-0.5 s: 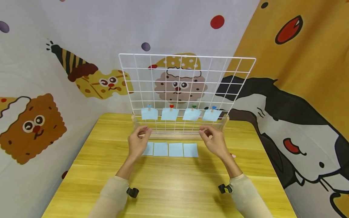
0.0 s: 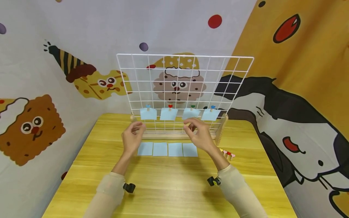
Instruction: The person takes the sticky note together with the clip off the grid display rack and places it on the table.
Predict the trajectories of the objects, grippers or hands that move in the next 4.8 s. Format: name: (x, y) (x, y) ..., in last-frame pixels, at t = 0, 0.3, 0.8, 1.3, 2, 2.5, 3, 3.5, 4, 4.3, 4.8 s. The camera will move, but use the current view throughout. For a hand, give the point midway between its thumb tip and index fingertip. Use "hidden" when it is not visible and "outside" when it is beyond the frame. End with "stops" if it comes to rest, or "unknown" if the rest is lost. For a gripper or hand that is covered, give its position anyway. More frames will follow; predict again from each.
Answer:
light blue heart clip: (148, 107) (148, 107) (148, 107) (148, 107) (148, 107) (148, 107) (150, 110) (152, 110) (154, 111) stops
right hand: (184, 125) (176, 122) (165, 118) (156, 113) (149, 109) (147, 108) (148, 109) (148, 109) (148, 107) stops

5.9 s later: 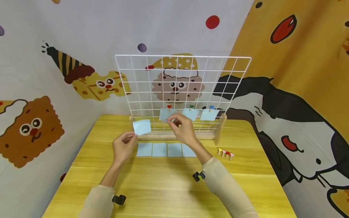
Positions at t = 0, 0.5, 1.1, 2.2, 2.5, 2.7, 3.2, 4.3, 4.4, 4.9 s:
light blue sticky note: (142, 127) (141, 134) (144, 146) (144, 163) stops
light blue heart clip: (167, 121) (178, 129) (190, 139) (209, 152) (211, 154) (213, 155) (215, 159) stops
left hand: (137, 135) (136, 142) (138, 154) (137, 169) stops
right hand: (168, 122) (179, 130) (192, 141) (211, 154) (213, 156) (215, 157) (217, 157) (221, 157) stops

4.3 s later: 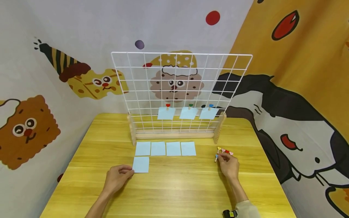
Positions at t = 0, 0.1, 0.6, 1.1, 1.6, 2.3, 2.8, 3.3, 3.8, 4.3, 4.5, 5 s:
left hand: (133, 171) (133, 171) (134, 171) (133, 171) (134, 163) (145, 146) (151, 135) (156, 127) (156, 121) (158, 120) stops
right hand: (220, 156) (220, 156) (221, 156) (222, 156) (221, 150) (212, 138) (203, 131) (191, 124) (179, 120) (173, 115) (172, 112) (169, 108)

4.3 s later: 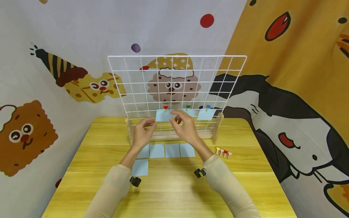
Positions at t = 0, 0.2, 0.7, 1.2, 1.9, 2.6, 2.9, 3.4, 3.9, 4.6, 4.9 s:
light blue sticky note: (164, 116) (164, 116) (164, 116) (161, 116) (161, 115) (162, 115) (162, 116) (163, 116) (163, 119) (160, 128) (158, 130)
red heart clip: (165, 108) (165, 108) (165, 108) (165, 108) (168, 110) (171, 111) (171, 111) (171, 111) (168, 110) (171, 116) (173, 122)
left hand: (156, 122) (157, 121) (158, 120) (158, 121) (158, 120) (158, 120) (158, 120) (158, 122) (157, 125) (154, 133) (152, 136)
right hand: (171, 116) (170, 114) (167, 110) (165, 109) (165, 110) (166, 109) (166, 109) (166, 108) (168, 108) (173, 117) (175, 122)

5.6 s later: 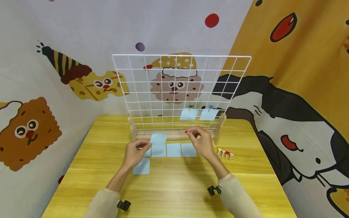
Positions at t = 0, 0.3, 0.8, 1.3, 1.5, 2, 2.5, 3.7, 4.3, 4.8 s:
light blue sticky note: (158, 140) (158, 144) (156, 149) (154, 153) (154, 155) (154, 160) (154, 162) (159, 165) stops
red heart clip: (187, 132) (193, 136) (207, 145) (225, 151) (227, 154) (223, 159) stops
left hand: (152, 145) (151, 149) (149, 155) (147, 160) (147, 162) (147, 167) (147, 169) (153, 172) stops
right hand: (188, 133) (194, 138) (209, 146) (227, 154) (230, 156) (226, 158) stops

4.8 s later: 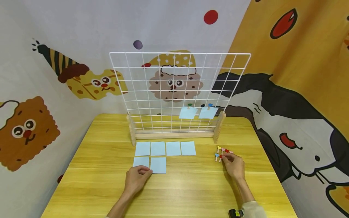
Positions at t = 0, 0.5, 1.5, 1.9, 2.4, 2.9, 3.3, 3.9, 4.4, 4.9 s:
left hand: (152, 172) (152, 172) (151, 171) (148, 163) (152, 154) (158, 149) (163, 144) (169, 137) (174, 130) (176, 126)
right hand: (225, 157) (225, 156) (227, 156) (228, 153) (224, 145) (218, 137) (214, 131) (205, 121) (200, 116) (197, 111)

